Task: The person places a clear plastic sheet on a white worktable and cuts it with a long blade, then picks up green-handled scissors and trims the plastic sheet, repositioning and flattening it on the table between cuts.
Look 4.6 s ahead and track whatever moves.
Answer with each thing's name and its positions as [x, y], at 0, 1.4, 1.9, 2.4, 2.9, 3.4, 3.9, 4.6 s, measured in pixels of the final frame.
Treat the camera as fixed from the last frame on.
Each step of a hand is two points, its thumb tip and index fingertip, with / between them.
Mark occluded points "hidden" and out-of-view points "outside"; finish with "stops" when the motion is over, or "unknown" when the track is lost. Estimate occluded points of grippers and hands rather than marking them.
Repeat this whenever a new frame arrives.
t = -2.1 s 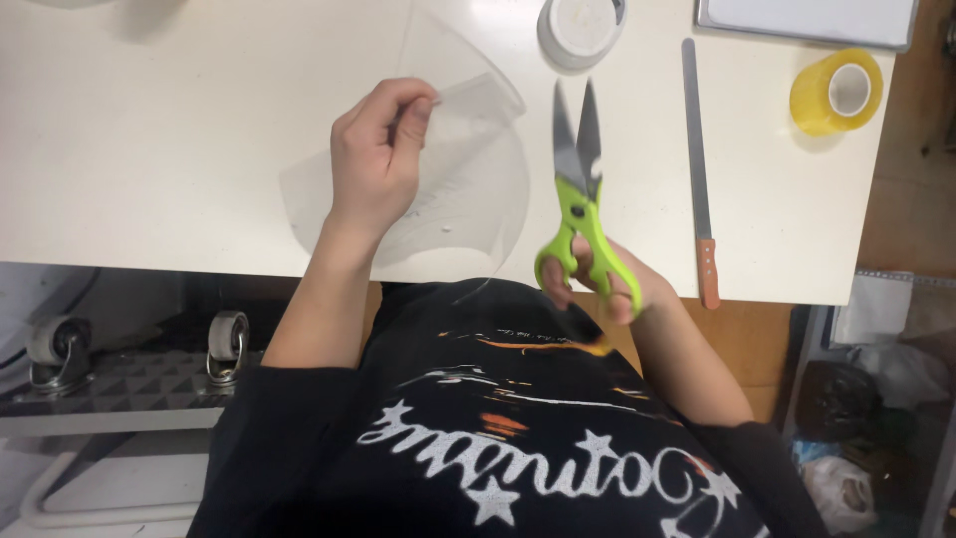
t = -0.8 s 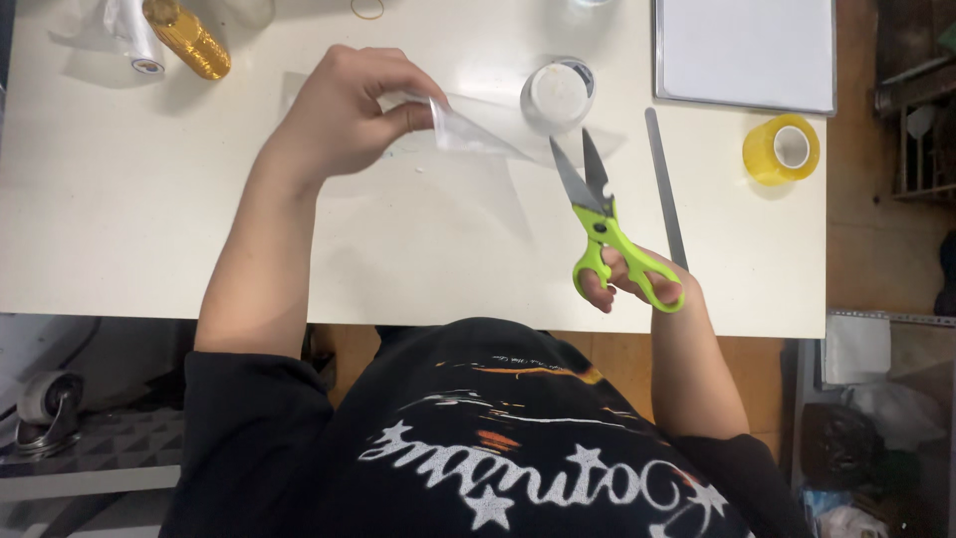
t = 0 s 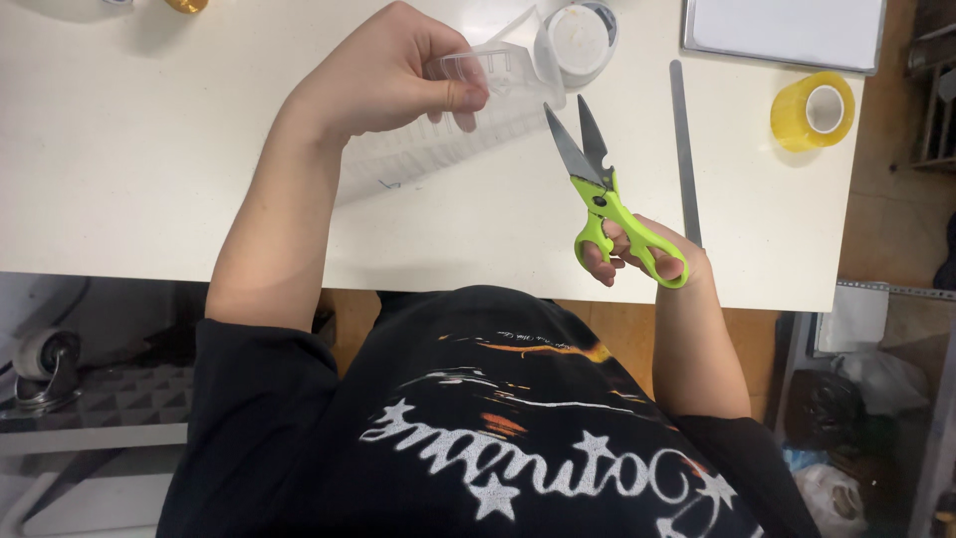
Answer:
clear plastic folder sheet: [433, 142] [432, 211] [445, 220] [450, 218] [445, 221] [431, 218] [426, 226] [432, 229]
green-handled scissors: [602, 202] [592, 223] stops
left hand: [483, 97]/[477, 99] [503, 175]/[493, 160] [519, 178]/[503, 165] [524, 170]/[499, 168] [515, 179]/[492, 176] [497, 181]/[477, 179] [506, 185]/[485, 180] [518, 183]/[489, 180]
right hand: [690, 263]/[603, 263] [682, 288]/[582, 261] [672, 288]/[568, 286] [664, 288]/[559, 289] [665, 288]/[571, 271] [677, 284]/[588, 265] [658, 287]/[580, 274] [663, 287]/[577, 274]

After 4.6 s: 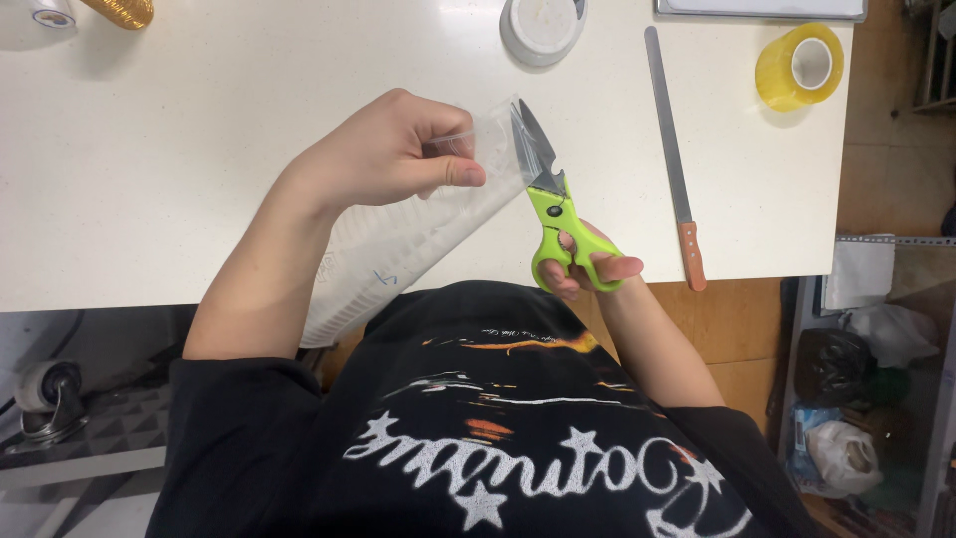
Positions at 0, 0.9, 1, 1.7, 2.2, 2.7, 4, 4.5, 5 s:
clear plastic folder sheet: [400, 232] [400, 200] [399, 196] [477, 181] [421, 193] [411, 181] [433, 211] [409, 221] [421, 220]
green-handled scissors: [556, 211] [573, 178] [566, 161] [600, 185] stops
left hand: [482, 177]/[454, 176] [465, 167]/[438, 169] [460, 158]/[432, 162] [423, 43]/[464, 85] [376, 80]/[406, 94] [441, 109]/[504, 119] [389, 180]/[466, 164] [347, 185]/[421, 155] [351, 198]/[423, 172]
right hand: [646, 265]/[560, 260] [625, 236]/[561, 250] [569, 212]/[549, 224] [530, 180]/[468, 169] [491, 181]/[482, 182] [369, 217]/[360, 185] [554, 226]/[493, 219] [497, 212]/[451, 217] [433, 217]/[416, 224]

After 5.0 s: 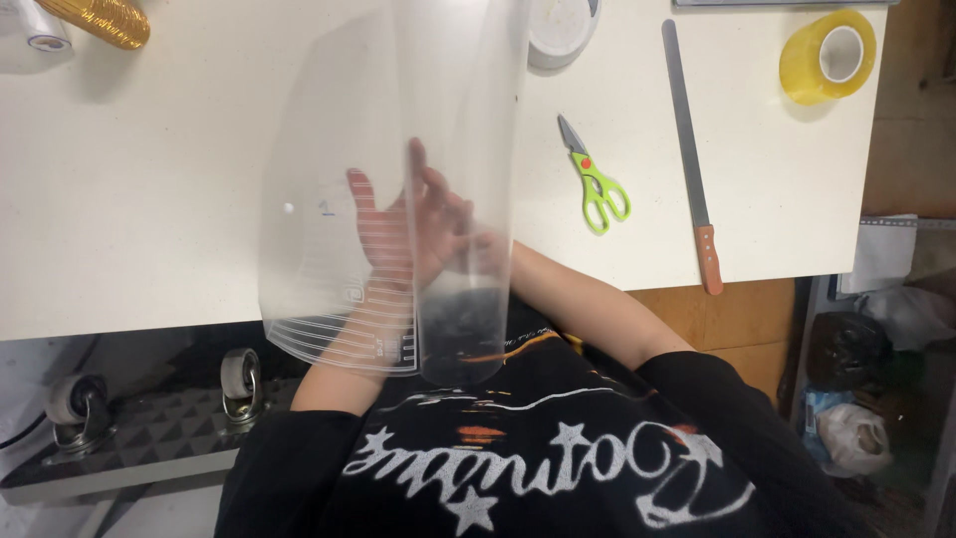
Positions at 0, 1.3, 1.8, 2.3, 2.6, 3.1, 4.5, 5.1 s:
clear plastic folder sheet: [411, 187] [387, 190] [392, 191] [392, 191] [392, 191] [401, 182] [475, 213] [475, 213]
green-handled scissors: [589, 173] [589, 173] [589, 173] [589, 173] [589, 173] [600, 169] [611, 141] [622, 167]
long knife with wooden handle: [690, 157] [690, 157] [690, 157] [690, 157] [690, 157] [690, 157] [690, 157] [667, 175]
left hand: [346, 171]/[414, 142] [450, 213]/[439, 171] [462, 230]/[452, 186] [459, 223]/[447, 178] [454, 210]/[442, 166] [463, 209]/[452, 167] [539, 242]/[536, 203] [538, 239]/[538, 217]
right hand: [429, 188]/[413, 197] [543, 207]/[566, 161] [471, 214]/[488, 154] [538, 195]/[542, 150] [568, 184]/[583, 151] [581, 202]/[613, 166] [572, 220]/[584, 187] [649, 284]/[663, 277]

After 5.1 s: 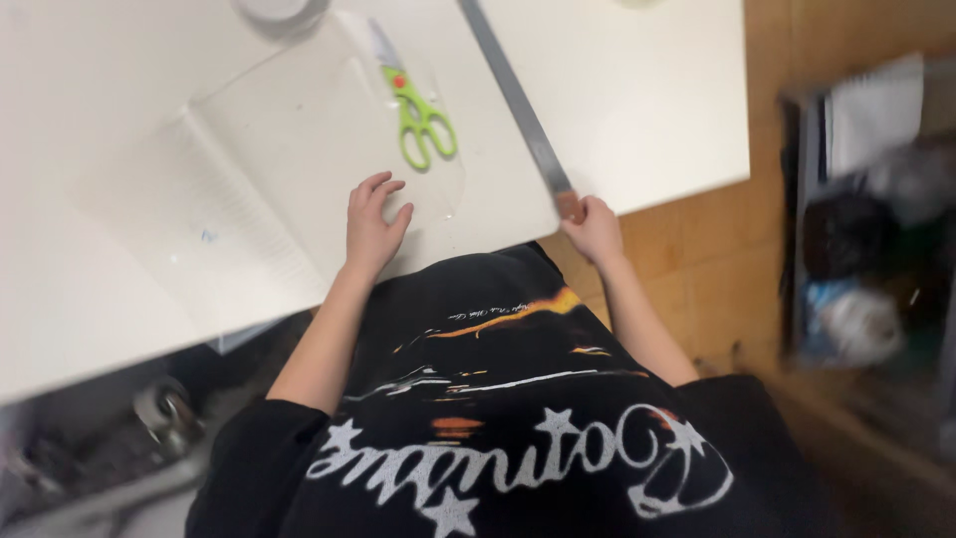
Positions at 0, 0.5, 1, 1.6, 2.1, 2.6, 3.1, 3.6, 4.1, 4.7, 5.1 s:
long knife with wooden handle: [521, 108] [659, 346] [661, 292] [676, 230] [639, 232] hidden hidden hidden [663, 227] hidden hidden
left hand: [409, 210]/[402, 188] [480, 244]/[489, 226] [515, 246]/[526, 226] [516, 296]/[510, 274] [513, 332]/[502, 312] [504, 375]/[488, 359] [499, 382]/[484, 370] [496, 341]/[482, 326] [479, 334]/[469, 319] [421, 324]/[409, 314] [351, 270]/[320, 253]
right hand: [567, 222]/[582, 212] [586, 369]/[595, 374] [581, 306]/[579, 286] [626, 228]/[619, 213] [608, 236]/[604, 234] [544, 203]/[541, 193] [531, 201]/[541, 184] [617, 290]/[617, 279] [569, 286]/[563, 269] [479, 228]/[471, 207] [403, 233]/[384, 202]

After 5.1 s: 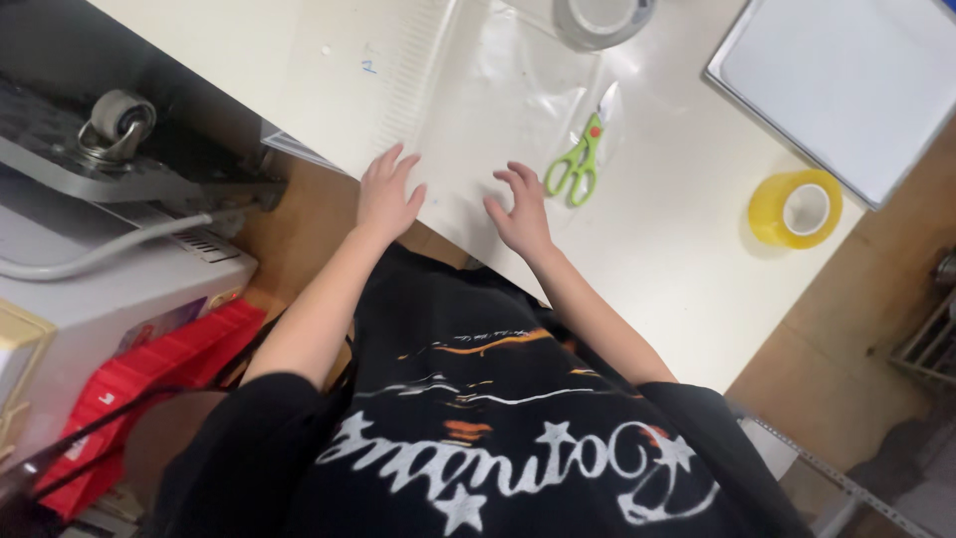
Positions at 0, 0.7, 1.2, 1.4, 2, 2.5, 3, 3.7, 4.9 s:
green-handled scissors: [587, 145] [587, 145] [587, 145] [587, 145] [587, 145] [587, 145] [587, 145] [587, 145] [579, 169]
left hand: [424, 186]/[417, 154] [416, 168]/[440, 140] [404, 153]/[425, 124] [404, 150]/[423, 117] [376, 132]/[389, 98] [369, 131]/[381, 93] [361, 110]/[358, 57] [366, 109]/[359, 56] [431, 135]/[442, 98]
right hand: [487, 201]/[497, 171] [506, 145]/[544, 123] [501, 139]/[540, 120] [483, 125]/[528, 107] [519, 149]/[567, 135] [473, 139]/[512, 110] [430, 143]/[463, 115] [431, 138]/[467, 112] [554, 208]/[584, 210]

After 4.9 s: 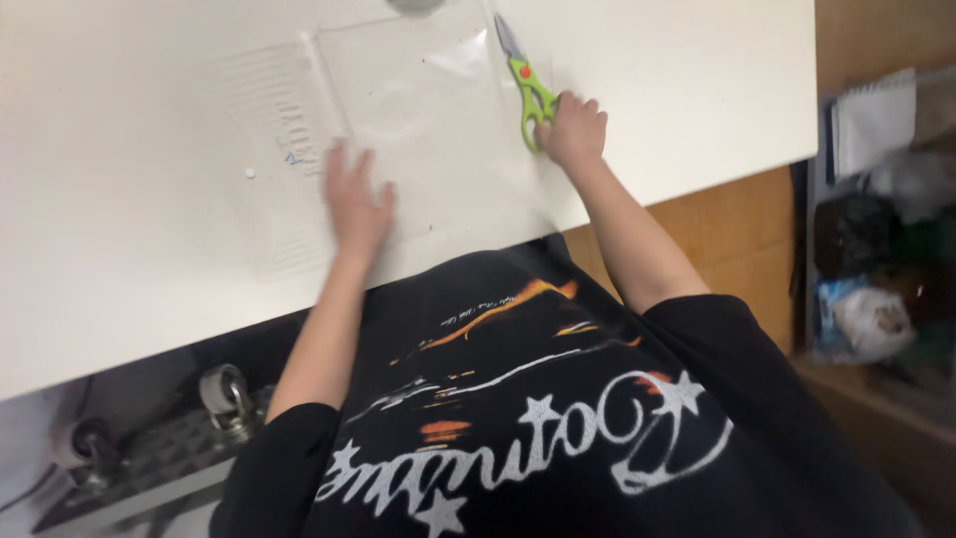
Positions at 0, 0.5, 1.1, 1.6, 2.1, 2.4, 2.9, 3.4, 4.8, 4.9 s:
clear plastic folder sheet: [373, 142] [363, 144] [364, 183] [416, 167] [427, 161] [429, 164] [444, 161] [460, 158] stops
green-handled scissors: [530, 87] [576, 103] [597, 132] [581, 82] [545, 77] [549, 80] [565, 76] [565, 78] [588, 157] [589, 158]
left hand: [389, 187]/[367, 152] [469, 205]/[455, 186] [505, 171]/[473, 133] [502, 189]/[506, 142] [493, 201]/[494, 172] [516, 197]/[508, 173] [570, 190]/[553, 175] [541, 147]/[541, 148] [539, 160]/[535, 159] [540, 161]/[535, 159]
right hand: [535, 131]/[559, 106] [597, 146]/[587, 116] [613, 163]/[599, 145] [590, 112]/[574, 105] [540, 126]/[538, 100] [540, 118]/[543, 106] [546, 118]/[556, 99] [561, 120]/[569, 100] [629, 186]/[595, 178] [632, 187]/[596, 179]

